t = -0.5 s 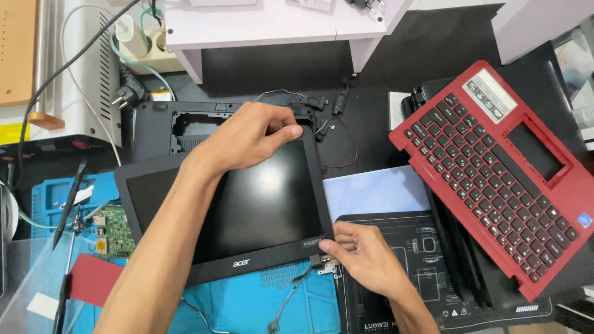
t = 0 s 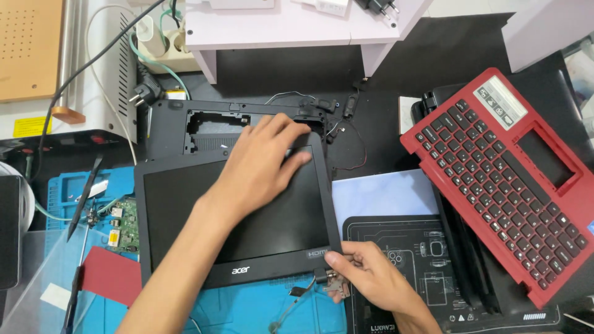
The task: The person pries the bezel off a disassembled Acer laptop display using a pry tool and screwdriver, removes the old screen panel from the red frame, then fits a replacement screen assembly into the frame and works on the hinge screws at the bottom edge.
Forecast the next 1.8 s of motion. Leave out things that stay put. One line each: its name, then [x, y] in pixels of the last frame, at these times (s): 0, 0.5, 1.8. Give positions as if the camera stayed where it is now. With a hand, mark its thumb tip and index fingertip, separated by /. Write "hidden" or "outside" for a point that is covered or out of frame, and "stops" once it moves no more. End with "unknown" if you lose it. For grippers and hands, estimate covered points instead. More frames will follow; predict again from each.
black Acer laptop display assembly: [237, 212] [236, 219] [229, 224]
left hand: [308, 159]/[305, 141] [294, 287]/[305, 263] [305, 278]/[307, 268]
right hand: [330, 255]/[326, 271] [335, 259]/[330, 280] [325, 295]/[323, 277]

